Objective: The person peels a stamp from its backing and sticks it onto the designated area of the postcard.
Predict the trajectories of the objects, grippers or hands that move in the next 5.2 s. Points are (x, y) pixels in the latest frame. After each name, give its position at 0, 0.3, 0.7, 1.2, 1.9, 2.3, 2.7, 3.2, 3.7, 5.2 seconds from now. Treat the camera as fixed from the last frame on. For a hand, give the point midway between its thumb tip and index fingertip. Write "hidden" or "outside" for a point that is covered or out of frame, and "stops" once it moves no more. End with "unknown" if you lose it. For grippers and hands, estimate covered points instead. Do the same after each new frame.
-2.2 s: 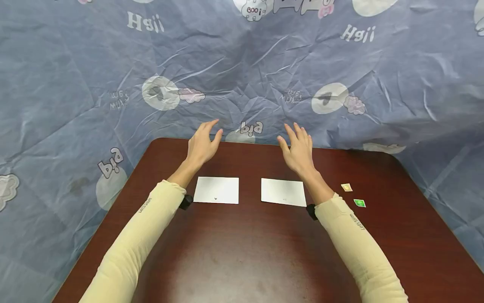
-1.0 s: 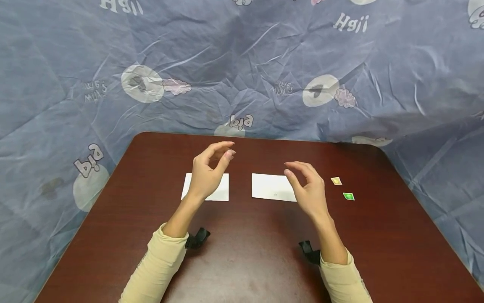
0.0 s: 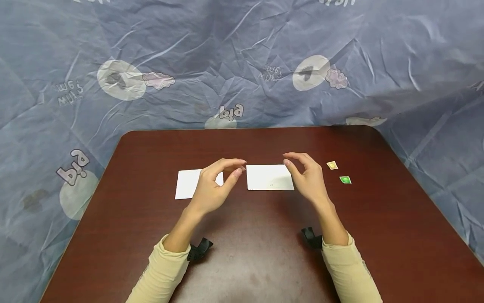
green stamp: (346, 180) (346, 180) (346, 180) (346, 180) (346, 180) (346, 178) (346, 176) (346, 175) (342, 160) (249, 173)
right hand: (290, 159) (299, 157) (325, 151) (350, 151) (361, 167) (358, 177) (355, 179) (354, 177) (350, 158) (253, 168)

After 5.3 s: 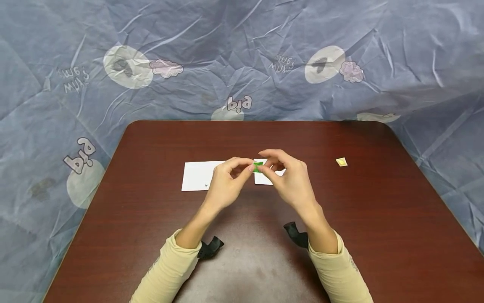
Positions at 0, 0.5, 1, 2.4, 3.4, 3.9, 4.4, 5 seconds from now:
green stamp: (258, 167) (252, 157) (254, 158) stops

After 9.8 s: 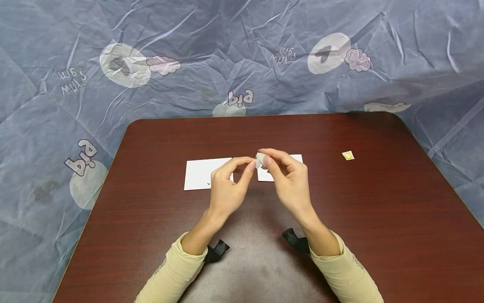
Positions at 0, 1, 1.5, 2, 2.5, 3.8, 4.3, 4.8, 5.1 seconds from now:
white stamp backing paper: (258, 163) (260, 163) (258, 161) (254, 159) (234, 149) (165, 130) (148, 131) (146, 134) (146, 138)
left hand: (260, 163) (261, 163) (260, 163) (256, 161) (235, 150) (166, 132) (151, 133) (148, 137) (149, 142)
right hand: (268, 155) (272, 153) (276, 151) (277, 150) (277, 151) (274, 154) stops

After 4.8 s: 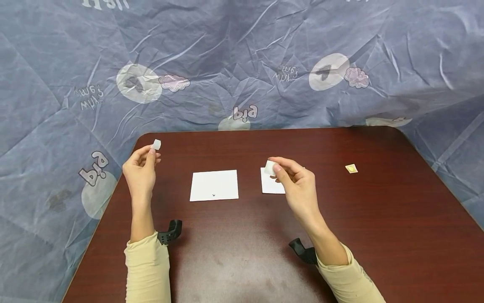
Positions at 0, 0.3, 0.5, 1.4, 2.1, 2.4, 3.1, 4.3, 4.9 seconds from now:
white stamp backing paper: (157, 145) (156, 148) (155, 154) (161, 172) (159, 174) (157, 177) hidden (158, 180) (158, 180)
left hand: (158, 148) (158, 152) (157, 156) (163, 171) (161, 174) (159, 173) (177, 151) (267, 180) (263, 173)
right hand: (277, 164) (277, 164) (277, 164) (277, 164) (275, 164) (276, 164) (274, 165) (272, 167) (264, 170)

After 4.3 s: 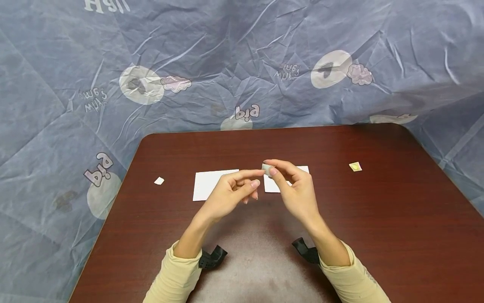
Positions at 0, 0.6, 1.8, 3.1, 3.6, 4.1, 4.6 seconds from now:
green stamp: (267, 169) hidden (255, 163) (253, 176) stops
left hand: (267, 180) (263, 172) (256, 172) (253, 177) (255, 178) (260, 181) (263, 181)
right hand: (273, 166) (264, 169) (254, 177) (258, 175) stops

